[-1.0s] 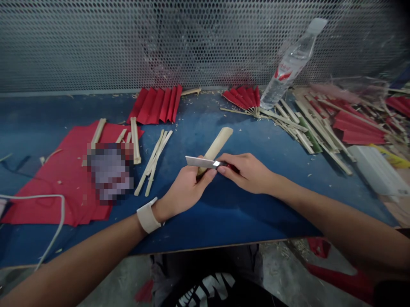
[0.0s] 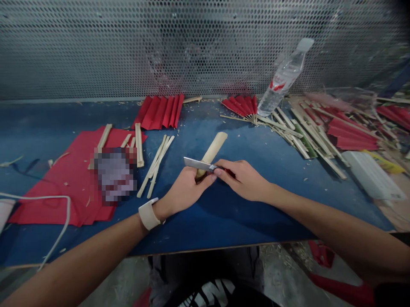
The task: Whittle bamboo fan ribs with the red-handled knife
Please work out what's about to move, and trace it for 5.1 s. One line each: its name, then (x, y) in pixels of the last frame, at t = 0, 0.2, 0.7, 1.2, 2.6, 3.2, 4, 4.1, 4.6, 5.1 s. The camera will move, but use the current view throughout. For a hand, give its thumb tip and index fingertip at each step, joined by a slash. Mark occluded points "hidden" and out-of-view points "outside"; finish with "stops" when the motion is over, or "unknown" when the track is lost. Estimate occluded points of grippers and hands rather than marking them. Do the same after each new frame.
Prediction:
left hand: (216, 173)/(211, 182) (216, 173)/(210, 185) (215, 171)/(206, 184) (215, 169)/(202, 186) (217, 170)/(208, 179) (214, 168)/(205, 181) (215, 168)/(202, 184) (215, 168)/(203, 183) (215, 166)/(202, 181) (213, 166)/(203, 178)
right hand: (213, 170)/(213, 174) (213, 170)/(219, 180) (213, 169)/(219, 180) (212, 169)/(221, 180) (213, 168)/(219, 179) (213, 167)/(219, 179) (214, 167)/(215, 178) (214, 167)/(215, 178) (213, 165)/(211, 174) (214, 164)/(211, 173)

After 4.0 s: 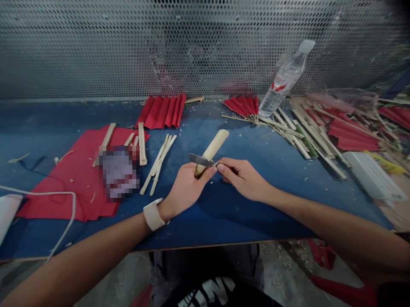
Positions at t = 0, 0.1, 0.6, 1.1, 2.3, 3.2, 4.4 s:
red-handled knife: (213, 165) (213, 165) (212, 163) (213, 161) (223, 153) (220, 156) (218, 160)
left hand: (217, 166)/(204, 181) (217, 166)/(205, 181) (217, 164)/(204, 179) (215, 164)/(205, 176) (216, 165)/(206, 174) (209, 156)/(210, 162) (218, 164)/(211, 166)
right hand: (216, 165)/(217, 176) (216, 165)/(217, 176) (215, 164)/(213, 173) (216, 163)/(213, 171) (223, 155)/(218, 165) (222, 158)/(223, 166) (220, 161)/(224, 169)

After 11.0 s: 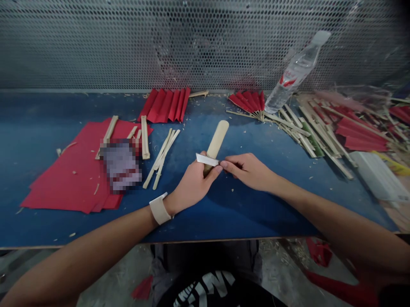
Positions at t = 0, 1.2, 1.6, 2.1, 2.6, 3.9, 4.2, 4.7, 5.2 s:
left hand: (222, 165)/(214, 172) (222, 164)/(213, 176) (223, 167)/(218, 174) (222, 167)/(215, 172) (222, 165)/(214, 173) (222, 166)/(215, 175) (222, 166)/(214, 173) (225, 167)/(224, 167) (223, 166)/(221, 174)

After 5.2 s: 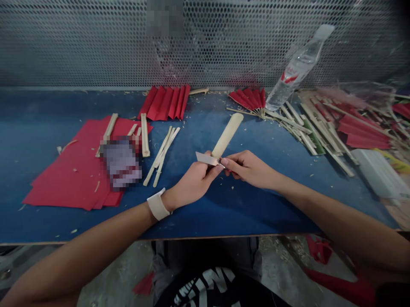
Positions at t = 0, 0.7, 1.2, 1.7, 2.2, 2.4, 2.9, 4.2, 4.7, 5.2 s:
left hand: (223, 164)/(221, 171) (223, 167)/(219, 174) (225, 166)/(221, 171) (224, 167)/(221, 173) (224, 165)/(218, 172) (223, 163)/(217, 172) (225, 166)/(221, 173) (226, 163)/(218, 173) (227, 163)/(212, 177) (226, 163)/(218, 172)

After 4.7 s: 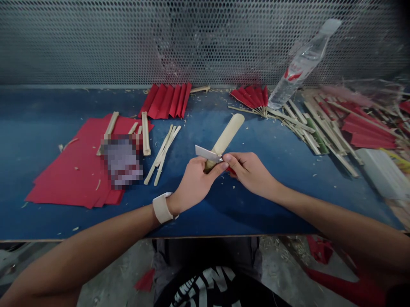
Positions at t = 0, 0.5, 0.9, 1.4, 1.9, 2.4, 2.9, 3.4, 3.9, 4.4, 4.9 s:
red-handled knife: (220, 159) (219, 159) (220, 163) (219, 161) (219, 159) (219, 157) (220, 163) (220, 160) (220, 157) (222, 156) (218, 147)
wide flat bamboo strip: (223, 142) (220, 140) (224, 145) (224, 144) (225, 142) (222, 139) (228, 144) (228, 142) (228, 139) (229, 137) (218, 133)
left hand: (228, 162)/(213, 176) (227, 162)/(219, 171) (227, 164)/(221, 170) (226, 163)/(220, 168) (226, 162)/(217, 173) (226, 161)/(218, 168) (227, 165)/(220, 170) (228, 164)/(219, 171) (228, 161)/(216, 171) (229, 157)/(216, 169) (223, 152)/(219, 159)
right hand: (220, 155)/(228, 172) (218, 156)/(229, 173) (218, 161)/(228, 176) (218, 157)/(230, 174) (220, 155)/(227, 172) (218, 154)/(226, 171) (218, 160)/(228, 175) (218, 157)/(228, 174) (220, 153)/(228, 171) (224, 151)/(230, 171) (220, 143)/(227, 164)

